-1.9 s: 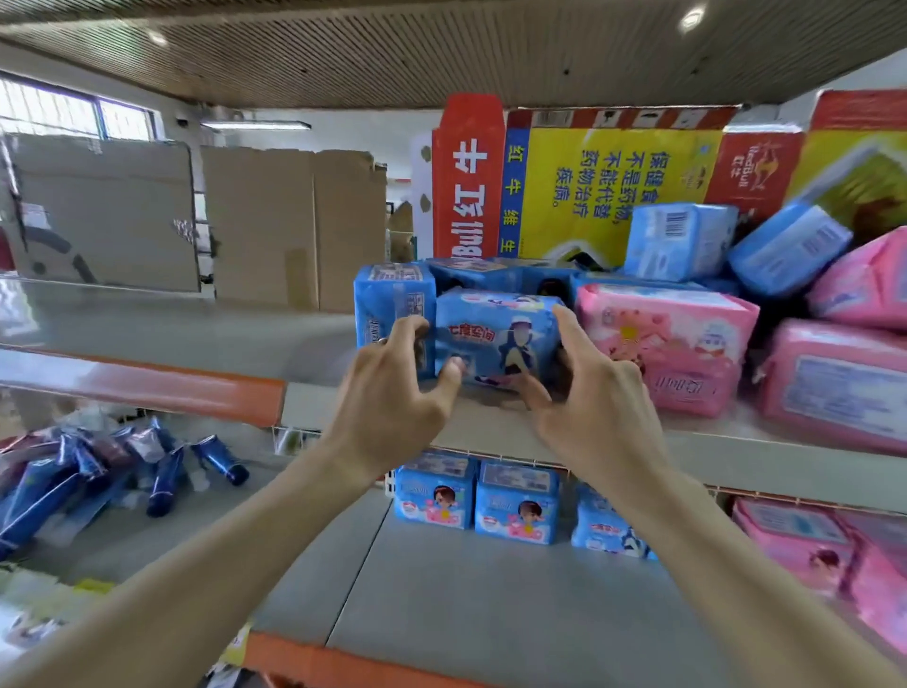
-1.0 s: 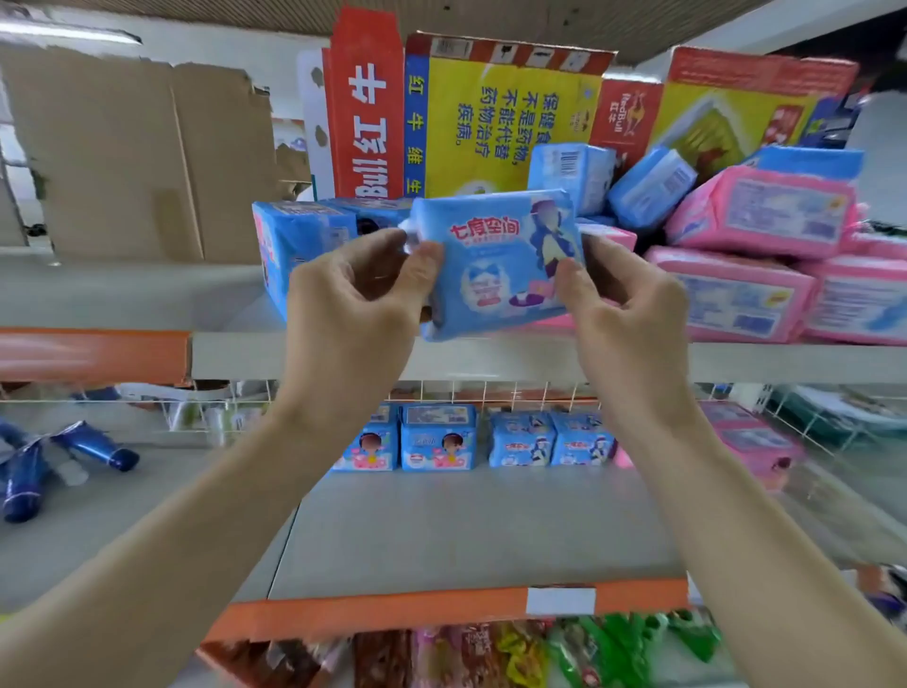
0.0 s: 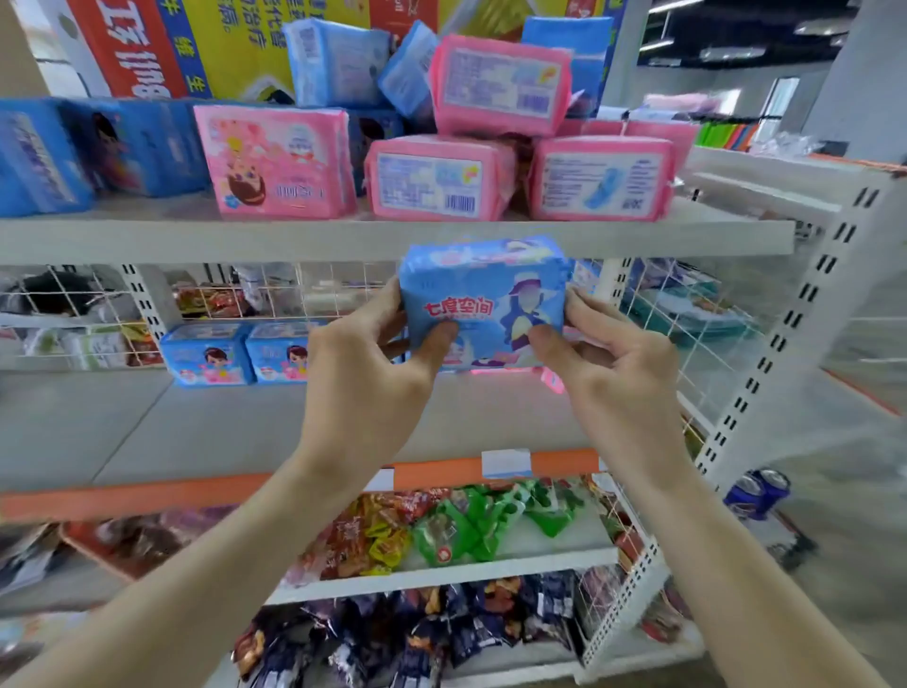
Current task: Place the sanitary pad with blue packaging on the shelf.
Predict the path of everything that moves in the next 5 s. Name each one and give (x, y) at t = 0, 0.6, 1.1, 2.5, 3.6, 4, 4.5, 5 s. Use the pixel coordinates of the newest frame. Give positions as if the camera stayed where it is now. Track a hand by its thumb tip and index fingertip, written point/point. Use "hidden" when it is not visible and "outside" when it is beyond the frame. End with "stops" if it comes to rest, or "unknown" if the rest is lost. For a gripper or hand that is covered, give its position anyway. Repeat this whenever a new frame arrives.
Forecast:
small blue sanitary pad pack with a hat-wearing figure: (485, 304) (463, 362) (443, 375) (436, 367) stops
left hand: (450, 325)/(442, 272) (439, 377)/(422, 344) (422, 385)/(407, 355) (417, 375)/(399, 356) (421, 405)/(402, 369) (444, 432)/(416, 384) (491, 398)/(449, 329) (440, 274)/(394, 184)
right hand: (532, 329)/(537, 285) (491, 383)/(492, 347) (464, 388)/(465, 366) (452, 375)/(457, 363) (441, 390)/(457, 353) (468, 418)/(474, 374) (514, 381)/(516, 322) (473, 236)/(478, 169)

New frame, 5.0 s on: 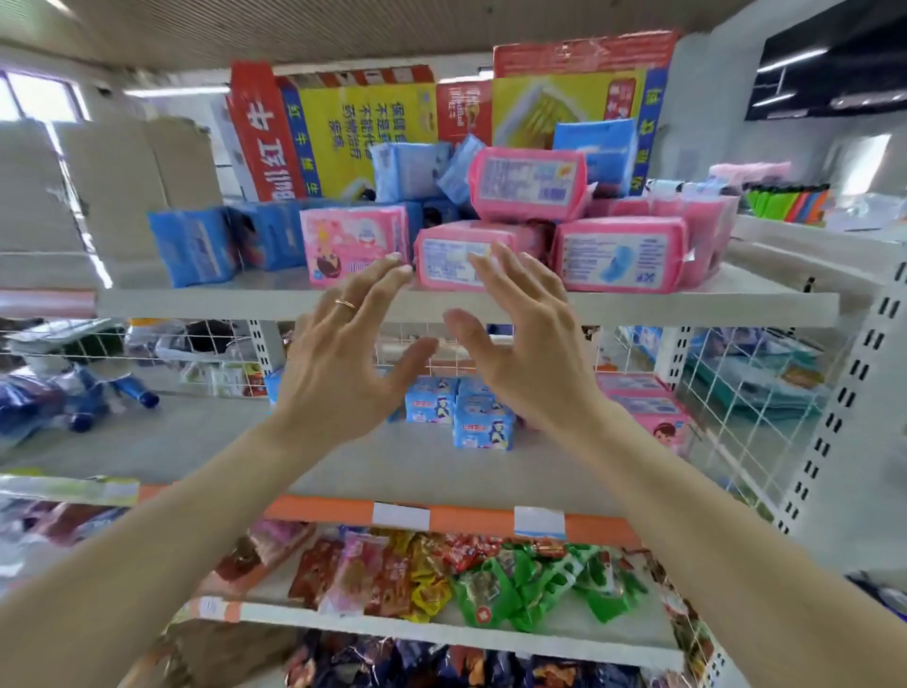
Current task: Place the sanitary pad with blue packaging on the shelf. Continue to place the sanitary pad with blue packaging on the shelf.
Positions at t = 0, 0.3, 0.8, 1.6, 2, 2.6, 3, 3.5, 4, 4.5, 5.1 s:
blue sanitary pad pack with a cartoon girl: (194, 245) (194, 245) (194, 245) (211, 249) (227, 255) (255, 221) (340, 278) (453, 368) (496, 396) (520, 413) (491, 431)
left hand: (430, 335)/(406, 268) (362, 263)/(332, 199) (222, 226)/(203, 179) (134, 250)/(126, 214) (177, 253)/(172, 229) (179, 228)/(163, 203) (251, 278)/(239, 234) (388, 366)/(402, 336) (473, 443)/(459, 418) (449, 410)/(443, 407) (435, 432)/(440, 418)
right hand: (453, 308)/(473, 256) (388, 238)/(416, 183) (254, 216)/(293, 168) (156, 253)/(190, 211) (158, 253)/(198, 211) (213, 224)/(239, 169) (339, 288)/(364, 230) (498, 353)/(489, 280) (495, 462)/(508, 420) (557, 395)/(567, 407) (530, 426)/(522, 402)

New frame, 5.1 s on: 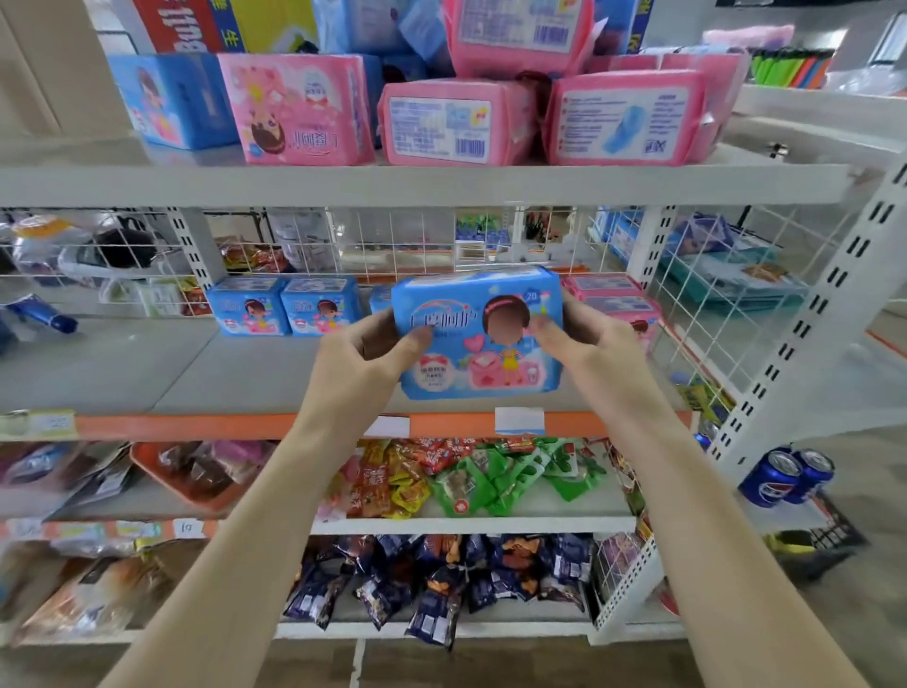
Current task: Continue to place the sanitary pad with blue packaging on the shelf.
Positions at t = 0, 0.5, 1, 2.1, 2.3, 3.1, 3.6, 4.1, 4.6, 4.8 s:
blue sanitary pad pack with a cartoon girl: (478, 333) (395, 337) (278, 338) (233, 342) (231, 340) (247, 335) (252, 330) stops
left hand: (426, 331)/(431, 315) (335, 339)/(335, 310) (202, 343)/(204, 315) (191, 355)/(184, 328) (188, 352)/(182, 321) (205, 342)/(204, 316) (212, 337)/(209, 314) (211, 338)/(209, 314) (212, 337)/(210, 319) (200, 338)/(187, 338)
right hand: (533, 319)/(522, 294) (428, 348)/(434, 308) (292, 346)/(310, 307) (247, 342)/(263, 308) (241, 344)/(258, 315) (255, 344)/(270, 331) (260, 336)/(275, 327) (262, 337)/(274, 331) (259, 337)/(274, 330) (248, 339)/(276, 315)

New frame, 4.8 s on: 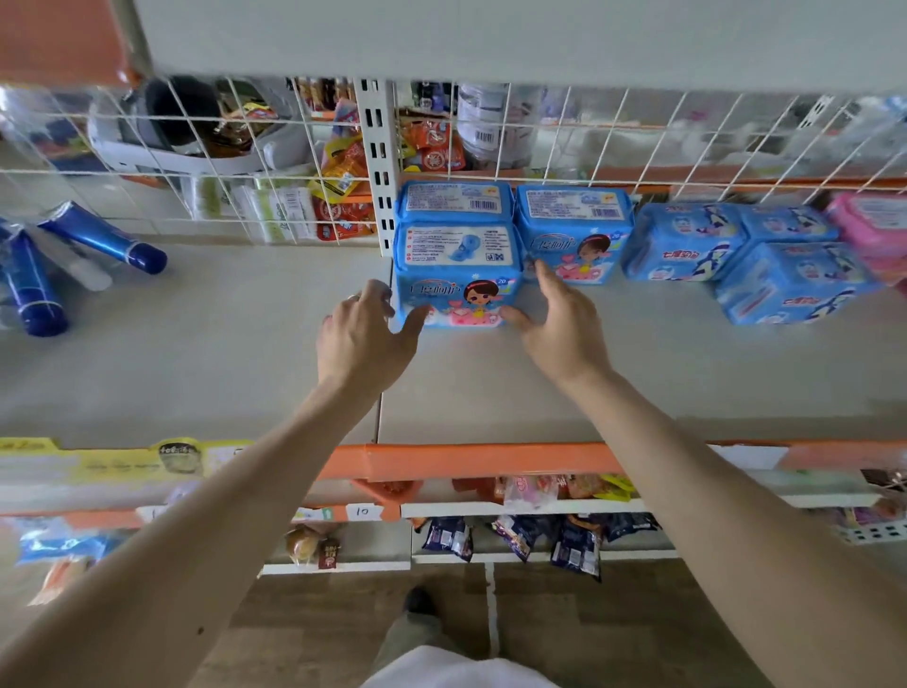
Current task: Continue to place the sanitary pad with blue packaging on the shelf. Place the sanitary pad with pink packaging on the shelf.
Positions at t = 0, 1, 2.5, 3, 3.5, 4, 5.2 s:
left hand: (422, 305)/(389, 300) outside unknown
right hand: (501, 307)/(530, 261) outside unknown

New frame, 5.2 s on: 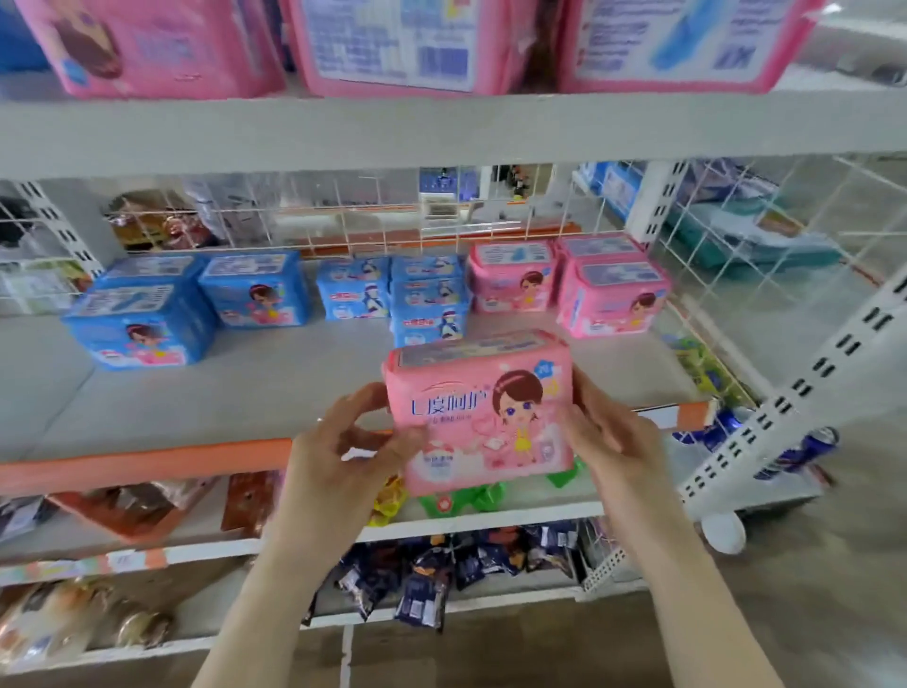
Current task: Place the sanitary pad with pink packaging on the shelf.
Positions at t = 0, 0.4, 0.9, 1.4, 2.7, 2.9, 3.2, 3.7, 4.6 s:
pink sanitary pad pack with a cartoon girl: (482, 413) (591, 434) (554, 373) (535, 325) (524, 308) stops
left hand: (422, 431)/(411, 388) (547, 436)/(547, 409) (522, 404)/(509, 342) (509, 348)/(501, 318) (529, 323)/(525, 271) (522, 329)/(540, 276) (515, 322)/(532, 277) (527, 318)/(529, 282) (581, 361)/(552, 311)
right hand: (553, 397)/(540, 400) (662, 415)/(650, 419) (606, 395)/(597, 377) (576, 341)/(578, 319) (591, 306)/(630, 273) (577, 302)/(607, 270) (584, 300)/(598, 269) (603, 299)/(609, 270) (618, 349)/(619, 309)

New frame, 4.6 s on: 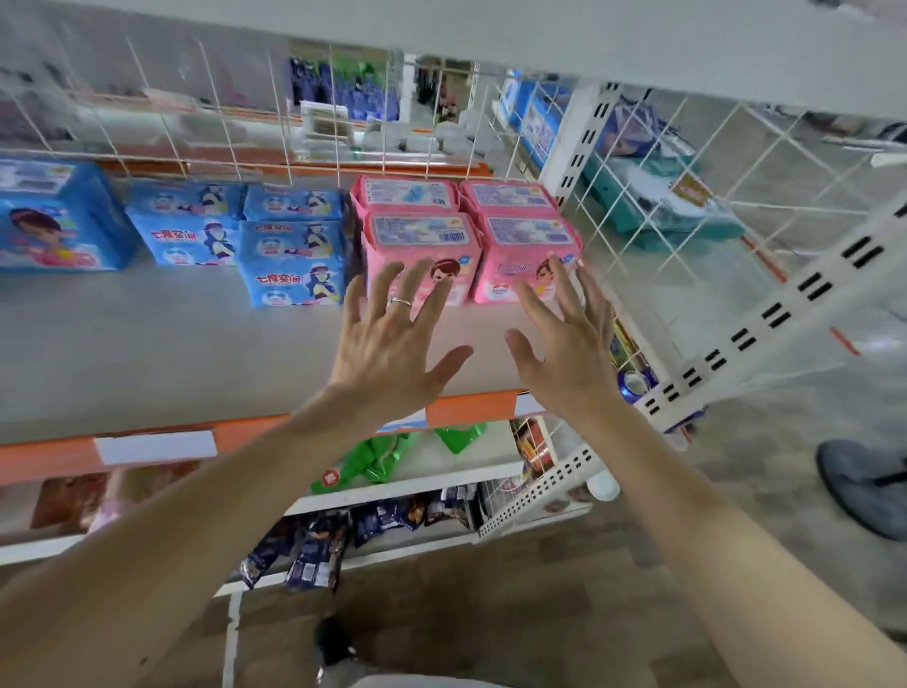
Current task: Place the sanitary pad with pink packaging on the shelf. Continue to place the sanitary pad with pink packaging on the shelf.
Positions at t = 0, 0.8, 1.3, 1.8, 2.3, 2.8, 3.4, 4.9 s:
pink sanitary pad pack with a cartoon girl: outside outside outside outside outside hidden (245, 343) (369, 383)
left hand: (466, 342)/(440, 277) (403, 508)/(183, 255) unknown
right hand: (512, 327)/(517, 279) (550, 498)/(528, 269) unknown

